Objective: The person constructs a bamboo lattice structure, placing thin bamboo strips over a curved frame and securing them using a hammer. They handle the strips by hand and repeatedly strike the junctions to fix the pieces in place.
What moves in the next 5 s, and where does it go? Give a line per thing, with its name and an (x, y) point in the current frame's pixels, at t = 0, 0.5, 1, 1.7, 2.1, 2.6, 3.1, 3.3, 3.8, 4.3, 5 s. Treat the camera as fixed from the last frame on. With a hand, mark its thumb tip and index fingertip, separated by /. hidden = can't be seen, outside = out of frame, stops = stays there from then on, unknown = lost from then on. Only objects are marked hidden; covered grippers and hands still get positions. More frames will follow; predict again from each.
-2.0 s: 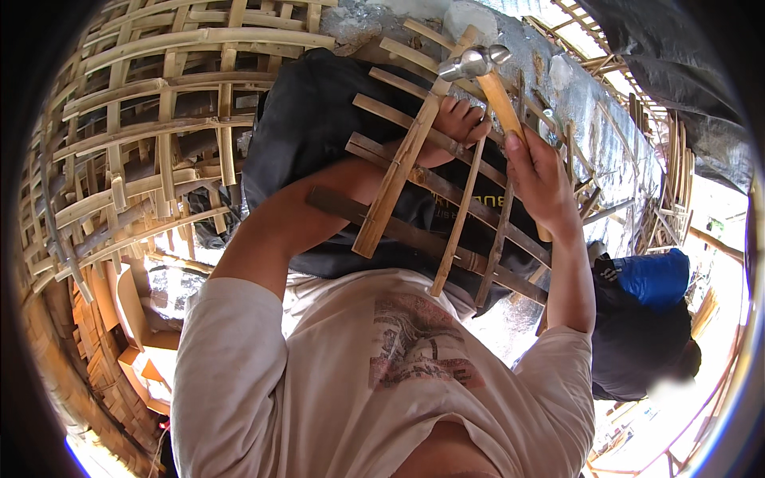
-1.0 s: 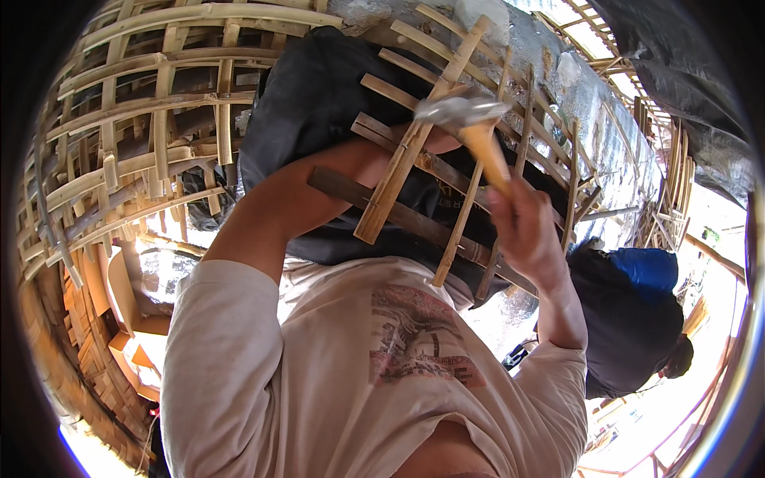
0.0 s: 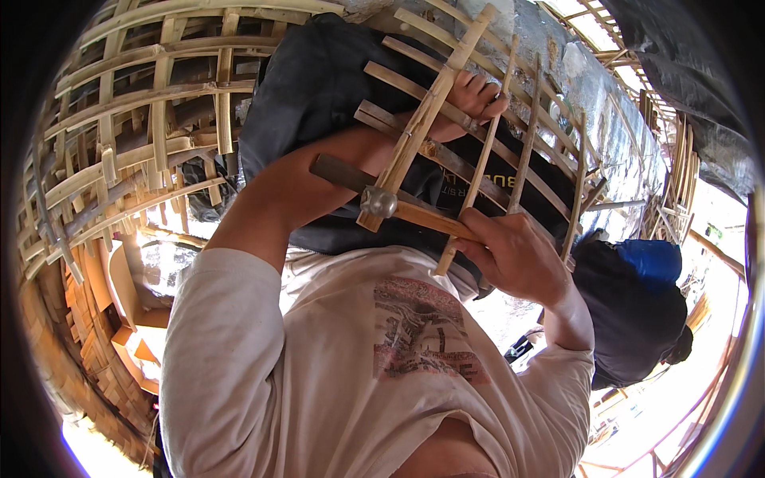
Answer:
hammer with wooden handle: (433, 220) (595, 239) (489, 277) (581, 307) (564, 305) (570, 260) (573, 256) (584, 252) (577, 232) (559, 231) (559, 226)
bamboo lattice panel: (478, 137) (476, 150) (477, 160) (479, 163) (477, 159) (485, 156) (483, 159) (493, 160) (485, 164) stops
left hand: (493, 107)/(498, 96) (493, 106)/(499, 92) (488, 104)/(493, 95) (500, 107)/(501, 97) (490, 106)/(492, 95) (490, 107)/(511, 83) (460, 171)/(480, 123) (415, 230)/(433, 196) (207, 243)/(190, 254) (224, 245)/(194, 258) (179, 258)/(184, 258)
right hand: (465, 244)/(481, 236) (587, 272)/(568, 264) (498, 306)/(505, 304) (558, 324)/(543, 326) (547, 322)/(538, 324) (548, 279)/(548, 278) (550, 272)/(543, 273) (562, 265)/(554, 266) (570, 252)/(553, 253) (553, 252)/(536, 259) (554, 248)/(537, 255)

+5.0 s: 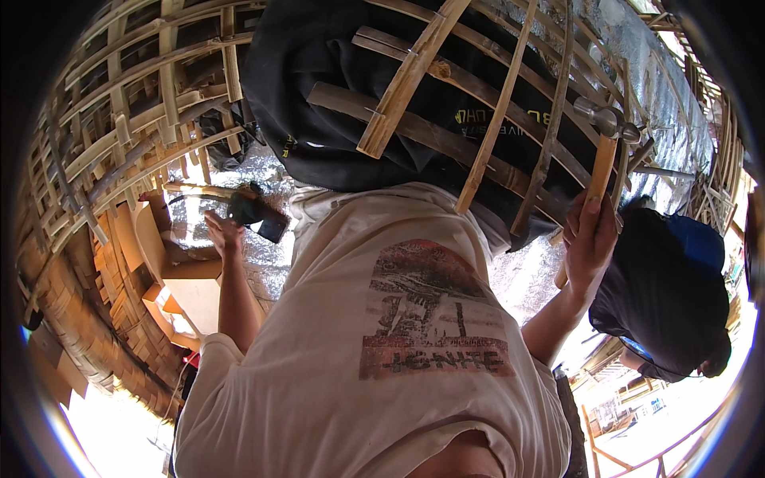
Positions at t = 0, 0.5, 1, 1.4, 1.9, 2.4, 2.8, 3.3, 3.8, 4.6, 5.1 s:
hammer with wooden handle: (601, 171) (576, 158) (592, 162) (650, 169) (602, 26) outside outside outside outside outside (621, 4)
bamboo lattice panel: (507, 86) (507, 86) (508, 91) (526, 91) (526, 87) (529, 85) (525, 80) (523, 80) hidden hidden (511, 76)
left hand: (206, 210)/(212, 211) (352, 39)/(344, 12) (538, 97)/(547, 61) (596, 62)/(576, 17) (581, 67)/(568, 25) (591, 70)/(574, 26) (581, 68)/(569, 28) (581, 70)/(569, 30) unknown
right hand: (595, 195)/(576, 203) (574, 186)/(571, 192) (589, 185)/(576, 195) (645, 190)/(624, 199) (615, 53)/(606, 77) outside/(569, 25) outside/(573, 17) outside outside outside (625, 5)/(612, 24)

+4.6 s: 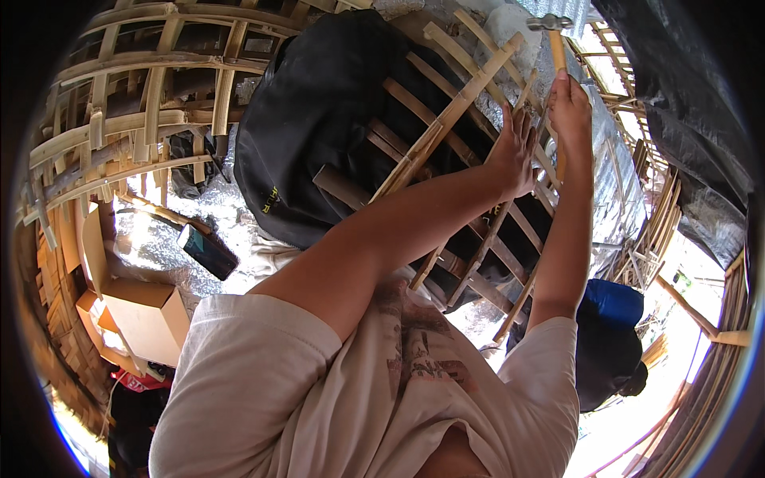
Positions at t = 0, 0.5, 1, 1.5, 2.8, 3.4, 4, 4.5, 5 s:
hammer with wooden handle: (558, 62) (601, 128) (591, 270) (579, 295) (560, 330) (554, 328) (557, 325) (566, 309) (573, 299)
bamboo lattice panel: hidden (474, 164) (469, 162) (469, 169) (474, 169) (478, 169) (500, 149) (508, 96) (555, 51)
right hand: (557, 72)/(548, 87) (605, 130)/(584, 142) (605, 278)/(596, 268) (588, 313)/(582, 294) (564, 343)/(561, 320) (560, 339)/(556, 319) (559, 336)/(558, 320) (568, 321)/(568, 303) (576, 309)/(575, 291)

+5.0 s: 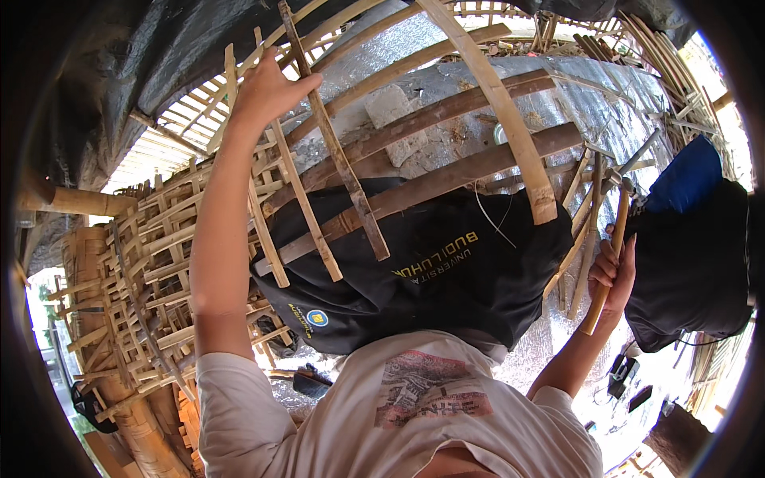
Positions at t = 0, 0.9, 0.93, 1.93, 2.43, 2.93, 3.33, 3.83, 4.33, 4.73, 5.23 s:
hammer with wooden handle: (618, 233) (609, 231) (607, 229) (569, 211) (531, 173) (436, 99) (438, 97) (445, 91) (435, 106) (429, 113) (441, 100)
bamboo lattice panel: (365, 119) (317, 88) (314, 103) (346, 181) (331, 191) stops
left hand: (315, 80)/(269, 49) (264, 56)/(228, 52) (269, 65)/(231, 57) (363, 134)/(342, 118) (411, 147)/(388, 125) stops
right hand: (632, 238)/(611, 225) (622, 235)/(603, 226) (621, 236)/(602, 226) (581, 216)/(561, 212) (537, 172)/(522, 179) (437, 106)/(442, 116) (438, 107)/(442, 114) (437, 102)/(438, 114) (432, 112)/(436, 118) (425, 118)/(433, 126) (435, 107)/(439, 120)

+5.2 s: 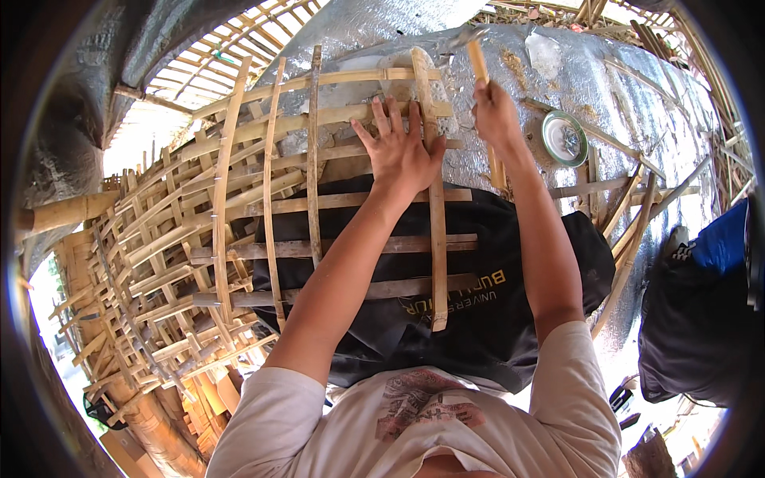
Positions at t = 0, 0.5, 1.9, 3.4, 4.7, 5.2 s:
hammer with wooden handle: (480, 74) (487, 74) (496, 90) (492, 110) (517, 94) (501, 107)
bamboo lattice panel: (324, 182) hidden (323, 181) (322, 180) (330, 167) (313, 171)
right hand: (472, 83)/(475, 100) (476, 82)/(473, 98) (489, 106)/(490, 118) (490, 118)/(491, 134) (511, 104)/(512, 122) (496, 119)/(506, 139)

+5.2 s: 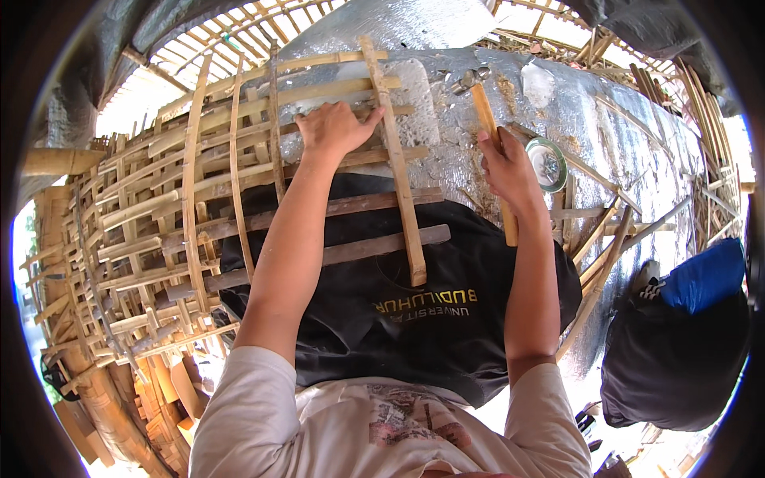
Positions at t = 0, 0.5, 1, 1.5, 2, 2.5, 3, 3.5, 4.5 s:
hammer with wooden handle: (488, 123) (458, 135) (450, 159) (450, 154) (449, 154) (457, 143) (499, 115) (496, 111) (513, 105)
bamboo lattice panel: (296, 161) (294, 161) (293, 163) (292, 164) (291, 166) (290, 168) (291, 191) (287, 167) (293, 75)
left hand: (384, 113)/(342, 128) (384, 105)/(344, 131) (384, 101)/(346, 127) (384, 100)/(345, 129) (384, 100)/(345, 127) (377, 97)/(346, 96) (380, 255)/(380, 212) (347, 186)/(354, 162) (330, 60)/(337, 39)
right hand: (481, 134)/(488, 154) (468, 156)/(480, 154) (461, 171)/(470, 176) (457, 172)/(468, 175) (457, 167)/(468, 176) (467, 156)/(478, 169) (502, 128)/(501, 144) (501, 124)/(500, 134) (513, 116)/(510, 131)

